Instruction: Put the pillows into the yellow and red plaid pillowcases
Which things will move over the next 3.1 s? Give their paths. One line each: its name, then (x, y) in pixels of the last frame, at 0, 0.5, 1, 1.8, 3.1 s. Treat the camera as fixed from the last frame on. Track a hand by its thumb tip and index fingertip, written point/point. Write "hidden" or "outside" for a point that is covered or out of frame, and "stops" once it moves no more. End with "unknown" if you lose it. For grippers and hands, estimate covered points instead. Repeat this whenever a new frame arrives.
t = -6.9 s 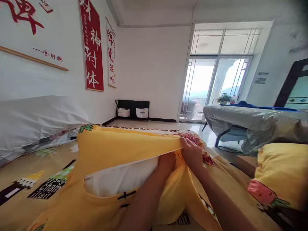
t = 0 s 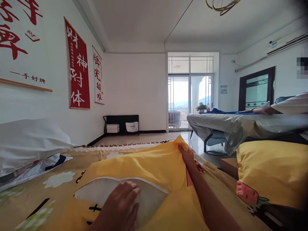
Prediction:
yellow pillowcase: (142, 170) (142, 176) (147, 187) (122, 166) (119, 191)
white pillow: (128, 189) (137, 210) (128, 225) (107, 199) (128, 224)
left hand: (134, 202)/(142, 189) (109, 195)/(114, 202) (148, 168)/(144, 163) (134, 120)/(129, 126) (160, 135)/(154, 140)

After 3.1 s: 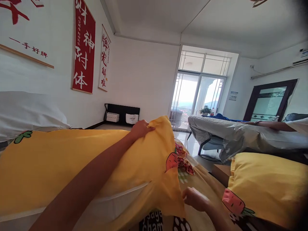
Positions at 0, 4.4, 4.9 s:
yellow pillowcase: (103, 176) (116, 160) (108, 189)
white pillow: (106, 209) (107, 189) (112, 170)
left hand: (155, 129)/(149, 133) (158, 195)/(164, 200) unknown

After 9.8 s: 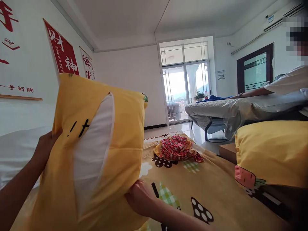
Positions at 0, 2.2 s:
yellow pillowcase: (99, 157) (125, 205)
white pillow: (92, 154) (125, 180)
left hand: (68, 124)/(71, 131) (97, 162)/(103, 162)
right hand: (127, 194)/(127, 193) (163, 159)/(160, 157)

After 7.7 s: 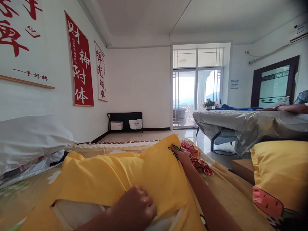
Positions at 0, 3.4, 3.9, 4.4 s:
yellow pillowcase: (125, 183) (83, 190) (85, 195) (90, 190)
white pillow: (91, 215) (117, 210) (152, 189) (110, 207)
right hand: (169, 147)/(171, 148) (151, 200)/(152, 202) (165, 218)/(162, 218) (174, 220)/(172, 223)

